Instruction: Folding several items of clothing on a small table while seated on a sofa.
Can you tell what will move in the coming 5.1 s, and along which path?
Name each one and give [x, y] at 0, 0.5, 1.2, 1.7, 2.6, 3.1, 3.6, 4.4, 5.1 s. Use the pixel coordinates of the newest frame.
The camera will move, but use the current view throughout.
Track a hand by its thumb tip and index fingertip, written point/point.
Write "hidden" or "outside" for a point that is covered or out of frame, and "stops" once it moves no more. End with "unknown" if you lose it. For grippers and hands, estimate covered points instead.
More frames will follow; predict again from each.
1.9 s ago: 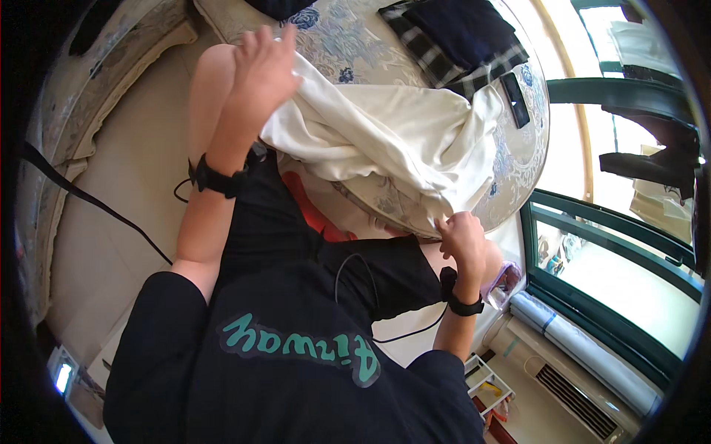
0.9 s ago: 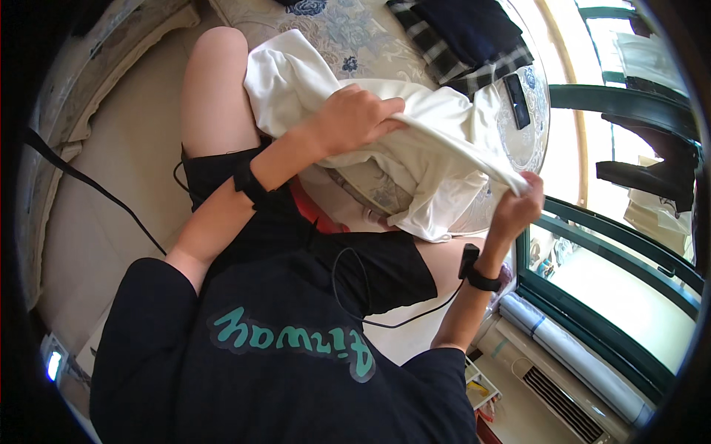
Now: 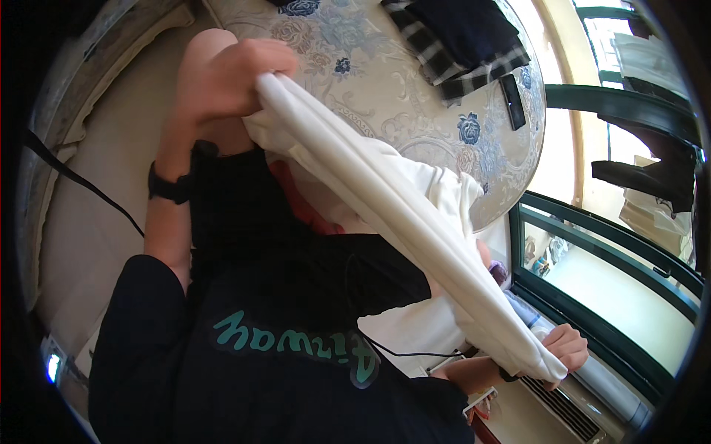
white T-shirt: [400, 205] [336, 294] [363, 196] [409, 153] [409, 102] [403, 108] [415, 115] [417, 126] [413, 126]
left hand: [275, 89]/[274, 84] [137, 257]/[162, 241] [214, 92]/[233, 67] outside [288, 66]/[272, 52] [257, 23]/[247, 24] [359, 220]/[357, 203] [400, 233]/[382, 233] [366, 215]/[377, 212]
right hand: [543, 388]/[549, 370] [543, 437]/[527, 431] [521, 321]/[537, 302] [583, 239]/[591, 224] [463, 199]/[468, 204] [455, 223]/[461, 223] [418, 239]/[442, 226] [405, 299]/[417, 298] [439, 264]/[440, 257]

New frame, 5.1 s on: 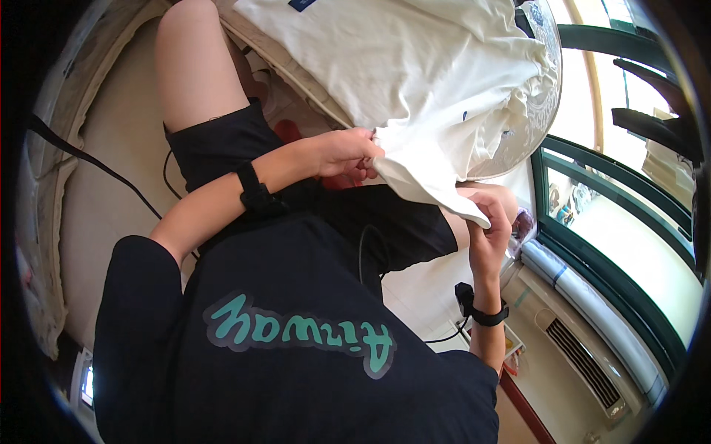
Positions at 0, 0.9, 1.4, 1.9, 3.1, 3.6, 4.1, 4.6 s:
left hand: [381, 161]/[393, 157] [388, 199]/[407, 187] [406, 103]/[412, 74] [371, 122]/[375, 106] [352, 139]/[366, 122] [380, 139]/[383, 115] [409, 129]/[403, 116] [400, 144]/[395, 136]
right hand: [466, 211]/[467, 203] [498, 226]/[493, 213] [529, 106]/[530, 107] [483, 168]/[490, 163] [556, 141]/[559, 140] [497, 139]/[506, 132] [489, 176]/[494, 172] [486, 181]/[488, 176]

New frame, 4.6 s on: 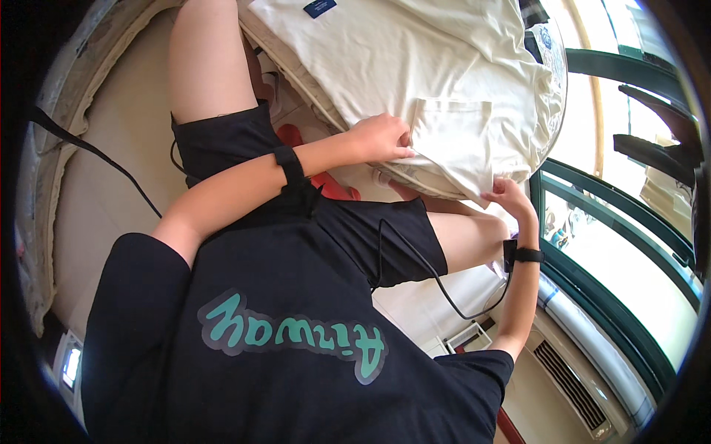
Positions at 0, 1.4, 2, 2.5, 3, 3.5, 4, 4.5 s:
white T-shirt: [424, 69] [423, 57] [416, 54] [415, 47] [416, 57] [427, 82] [434, 86] [428, 81]
left hand: [402, 157]/[397, 149] [379, 187]/[386, 179] [380, 187]/[388, 177] [381, 184]/[387, 176] [374, 185]/[382, 177] [423, 61]/[426, 58] [489, 38]/[514, 38] [503, 60]/[504, 58]
right hand: [484, 199]/[486, 194] [542, 97]/[555, 77] [571, 85]/[573, 81] [553, 77]/[552, 70] [518, 120]/[524, 101] [500, 159]/[496, 153] [512, 162]/[513, 145] [531, 154]/[532, 146]

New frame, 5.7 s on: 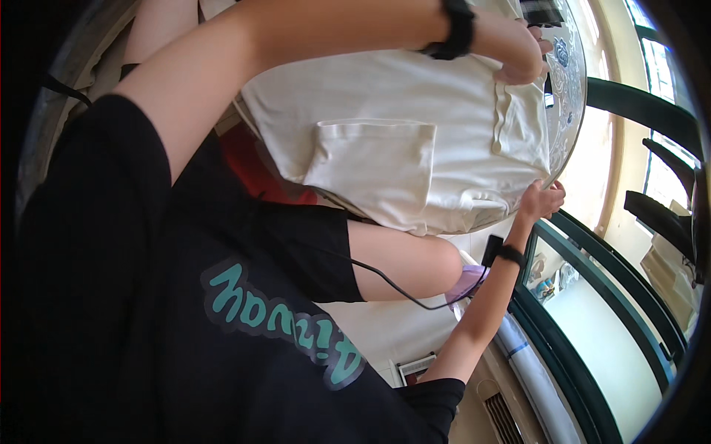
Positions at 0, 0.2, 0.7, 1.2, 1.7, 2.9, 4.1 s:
white T-shirt: [389, 89] [397, 107] [377, 69] [368, 45] [350, 27] [317, 16] [320, 35]
left hand: [496, 68]/[539, 69] [395, 114]/[412, 92] [314, 178]/[319, 161] [294, 89]/[300, 76] [242, 30]/outside outside outside
right hand: [547, 180]/[554, 184] [459, 208]/[455, 201] [421, 238]/[427, 240] [482, 154]/[486, 156] outside [506, 20]/outside [402, 218]/[404, 224]

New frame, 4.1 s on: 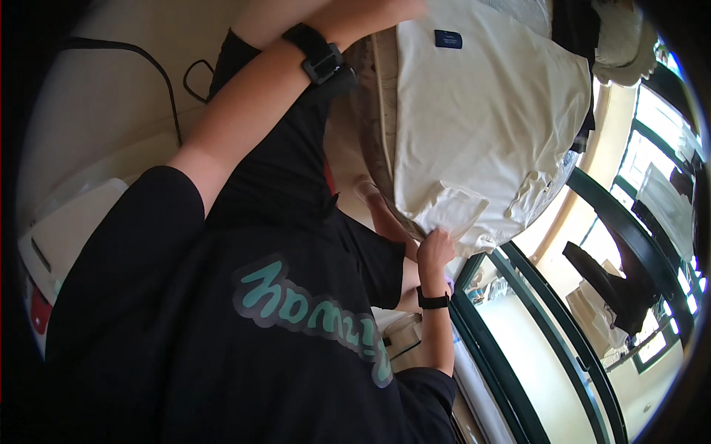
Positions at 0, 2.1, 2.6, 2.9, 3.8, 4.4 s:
white T-shirt: [483, 128] [531, 185] [528, 171] [533, 157] [475, 147] [480, 150]
left hand: outside [608, 88]/[612, 69] [538, 64]/[533, 49] [548, 49]/[541, 47] [420, 47]/[411, 37] [349, 42]/outside
right hand: [432, 237]/[431, 241] [513, 256]/[513, 255] [473, 246]/[463, 247] [462, 241]/[459, 240] [451, 275]/[451, 281] [447, 258]/[450, 260]

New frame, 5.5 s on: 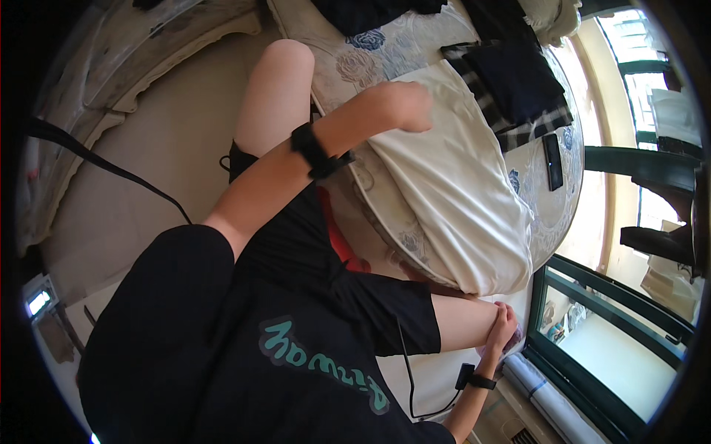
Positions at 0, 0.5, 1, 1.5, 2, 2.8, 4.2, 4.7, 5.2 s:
white T-shirt: [458, 183] [454, 179] [452, 184] [450, 175] [450, 173] [449, 175] [451, 179] [451, 171] [448, 195]
left hand: [425, 126]/[411, 109] [463, 87]/[453, 82] [460, 98]/[456, 92] [457, 58]/[443, 52] [400, 114]/[400, 81] [363, 117]/[357, 100] [354, 112]/[371, 102] [358, 117]/[376, 106] [398, 138]/[413, 117]
right hand: [504, 304]/[498, 303] [506, 300]/[500, 298] [506, 300]/[500, 298] [506, 302]/[499, 299] [506, 302]/[499, 299] [506, 303]/[500, 301] [473, 300]/[481, 301] [473, 261]/[489, 258] [417, 75]/[439, 98]

